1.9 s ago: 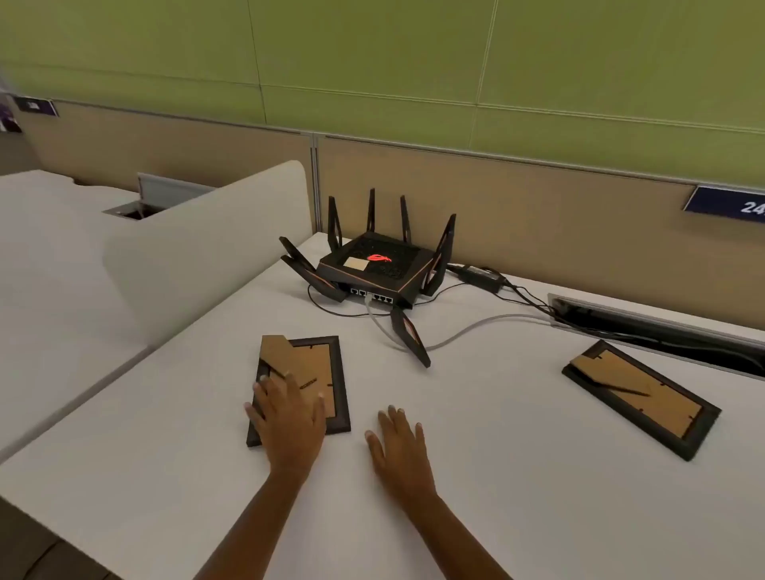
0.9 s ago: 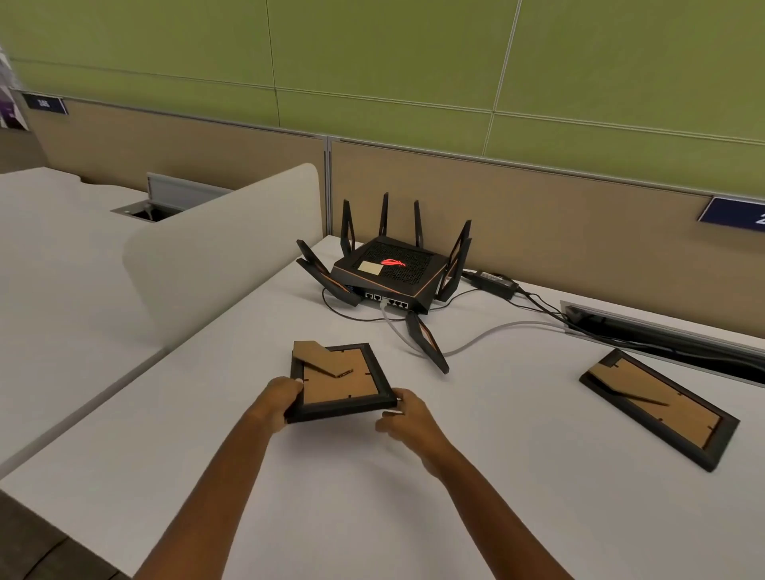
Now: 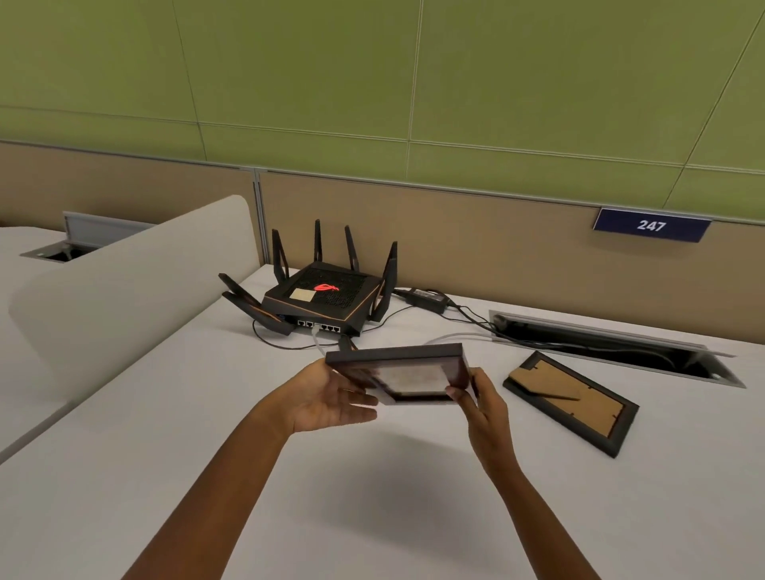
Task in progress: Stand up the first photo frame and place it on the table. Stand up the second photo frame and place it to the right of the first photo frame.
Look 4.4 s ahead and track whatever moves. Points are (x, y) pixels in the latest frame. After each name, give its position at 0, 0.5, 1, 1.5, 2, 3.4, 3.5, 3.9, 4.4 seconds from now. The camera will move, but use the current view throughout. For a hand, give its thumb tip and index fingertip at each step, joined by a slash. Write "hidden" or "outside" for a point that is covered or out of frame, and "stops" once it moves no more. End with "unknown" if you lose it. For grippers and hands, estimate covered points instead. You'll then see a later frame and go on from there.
dark wooden photo frame with birthday picture: (403, 374) (451, 390) (448, 405) stops
dark wooden photo frame with pastel flower picture: (570, 401) (570, 401) (570, 401) (570, 401) (570, 401) (572, 403) (577, 405) (587, 411) (623, 404)
left hand: (355, 363)/(380, 387) (381, 372)/(417, 398) (385, 368)/(418, 379) (386, 365)/(418, 380) (452, 356)/(426, 331) (597, 433)/(558, 430) (598, 431)/(560, 431) (571, 439)/(551, 435) (591, 400)/(577, 400)
right hand: (451, 387)/(447, 376) (488, 397)/(488, 384) (480, 412)/(478, 400) (474, 408)/(470, 398) (514, 420)/(508, 409) (628, 414)/(627, 412) (628, 416)/(630, 432) (646, 438)/(649, 444) (674, 425)/(664, 400)

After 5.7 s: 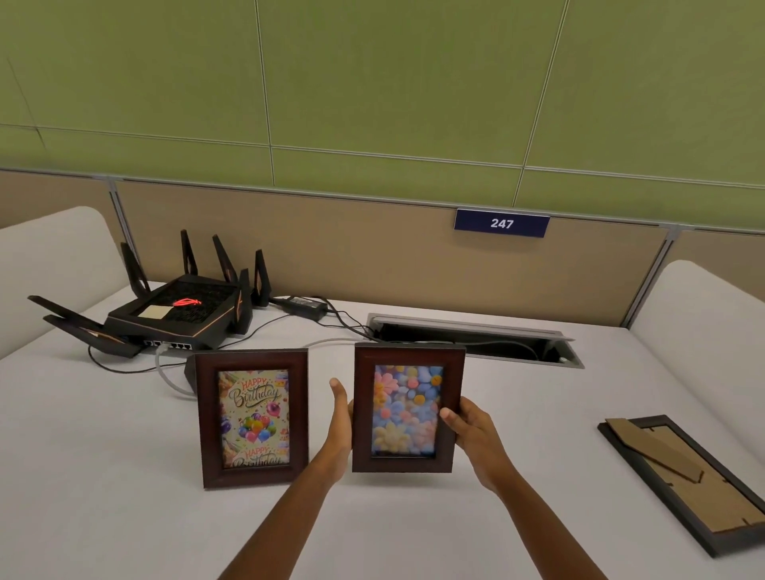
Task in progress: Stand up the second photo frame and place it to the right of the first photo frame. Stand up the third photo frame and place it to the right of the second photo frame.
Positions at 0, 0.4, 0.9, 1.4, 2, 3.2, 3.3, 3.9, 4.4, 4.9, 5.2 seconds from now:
dark wooden photo frame with donut picture: (684, 477) (684, 477) (684, 477) (684, 477) (684, 477) (711, 485) (708, 485) (691, 471) (698, 435) (690, 417) (644, 405)
left hand: (338, 380)/(382, 390) (342, 376)/(375, 385) (343, 384)/(374, 392) (363, 417)/(338, 404) (451, 479)/(428, 427) (708, 507)/(658, 499) (711, 503)/(657, 497) (662, 484)/(633, 478) (642, 426)/(612, 422) (617, 386)/(626, 396) (561, 356)/(588, 403)
right hand: (441, 408)/(434, 396) (433, 406)/(426, 394) (428, 406)/(424, 397) (423, 445)/(433, 429) (447, 472)/(458, 449) (760, 515)/outside (763, 512)/outside (748, 515)/(746, 511) outside/(749, 441) (710, 431)/(699, 420) (674, 414)/(670, 403)

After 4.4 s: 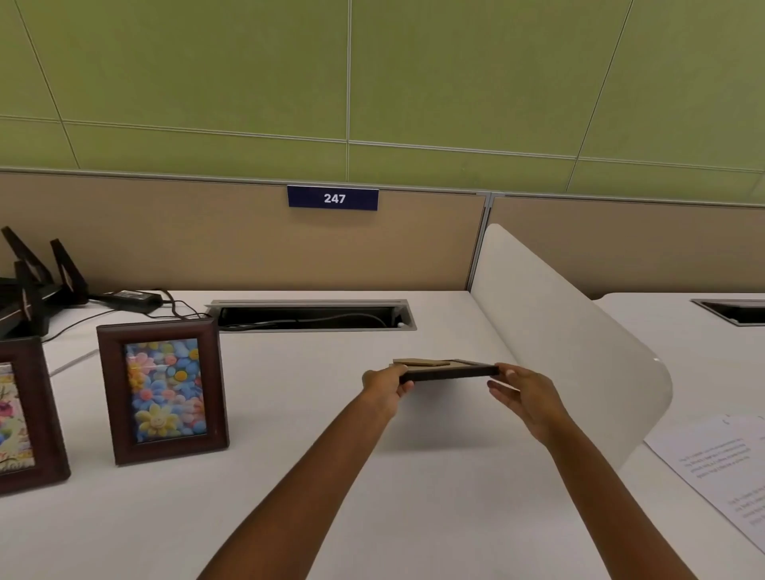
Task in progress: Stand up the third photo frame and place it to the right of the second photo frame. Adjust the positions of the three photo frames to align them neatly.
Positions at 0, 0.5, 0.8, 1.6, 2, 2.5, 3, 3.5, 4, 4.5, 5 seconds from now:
dark wooden photo frame with donut picture: (447, 371) (412, 352) (390, 349) (326, 372) (320, 367) stops
left hand: (408, 370)/(395, 371) (360, 334)/(361, 342) (307, 312)/(341, 355) (256, 343)/(301, 351) (262, 340)/(303, 349) (259, 357)/(293, 364) (274, 426)/(268, 417) (243, 463)/(250, 480) (7, 466)/(27, 442) outside outside
right hand: (508, 376)/(495, 369) (445, 364)/(444, 357) (423, 355)/(419, 345) (360, 365)/(353, 358) (352, 358)/(345, 353) (349, 365)/(347, 365) (367, 437)/(378, 414) (324, 442)/(334, 416) (103, 464)/(138, 426) (35, 456)/(87, 418) (19, 440)/(23, 419)

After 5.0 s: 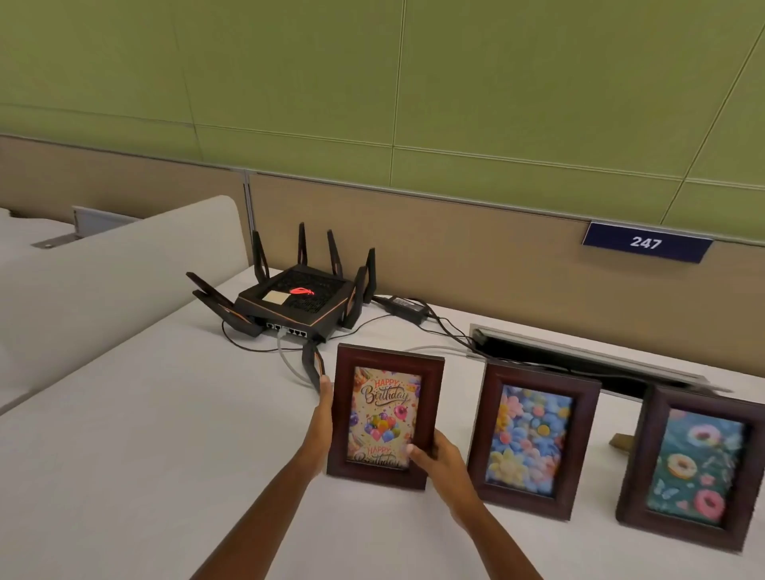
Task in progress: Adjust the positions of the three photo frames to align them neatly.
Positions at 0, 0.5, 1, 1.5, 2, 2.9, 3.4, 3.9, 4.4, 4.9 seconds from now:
dark wooden photo frame with birthday picture: (384, 417) (357, 374) (236, 342) (217, 340) stops
dark wooden photo frame with pastel flower picture: (530, 440) (530, 440) (530, 440) (530, 440) (530, 440) (530, 440) (530, 440) (522, 439) (501, 391) (493, 360)
left hand: (329, 380)/(362, 390) (309, 338)/(342, 347) (193, 310)/(222, 318) (174, 310)/(207, 317) (169, 315)/(170, 315) (390, 422)/(400, 382) (476, 448)/(464, 420) (479, 468)/(473, 446) (461, 414)/(455, 398) (460, 380)/(451, 370)
right hand: (405, 447)/(406, 427) (379, 399)/(381, 380) (259, 360)/(264, 341) (239, 355)/(247, 342) (246, 360)/(266, 344) (460, 418)/(457, 406) (588, 446)/(581, 438) (542, 442)/(530, 438) (517, 398)/(510, 395) (505, 367)/(502, 365)

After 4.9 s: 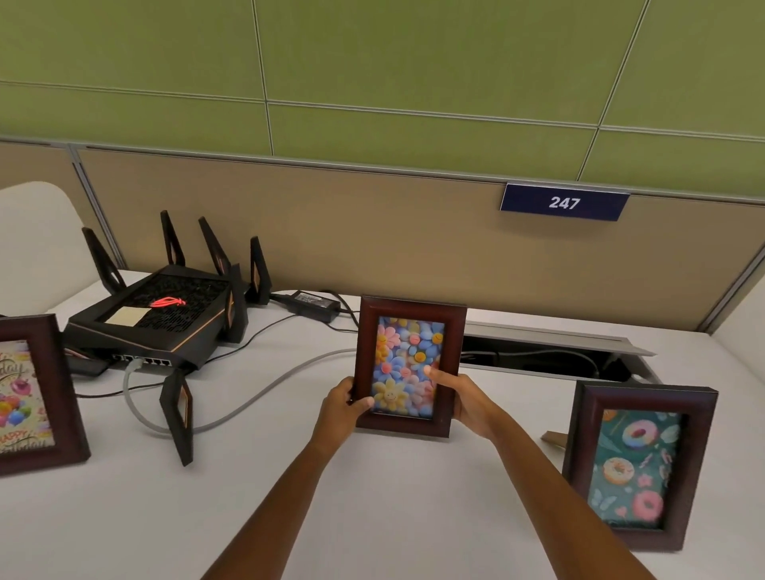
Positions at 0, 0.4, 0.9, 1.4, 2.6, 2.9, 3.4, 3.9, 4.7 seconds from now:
dark wooden photo frame with donut picture: (635, 468) (635, 468) (635, 468) (635, 468) (635, 468) (627, 466) (619, 463) (640, 448) outside
left hand: (371, 394)/(363, 381) (371, 398)/(362, 388) (358, 459)/(338, 438) (350, 528)/(341, 551) (568, 515)/(542, 475) (574, 509)/(550, 473) (567, 513)/(541, 479) (589, 485)/(564, 458) (711, 440)/(698, 423)
right hand: (422, 372)/(419, 369) (420, 377)/(418, 374) (440, 449)/(462, 423) (448, 539)/(453, 487) (695, 497)/(699, 469) (661, 482)/(643, 460) (645, 491)/(627, 464) (672, 483)/(654, 452) outside

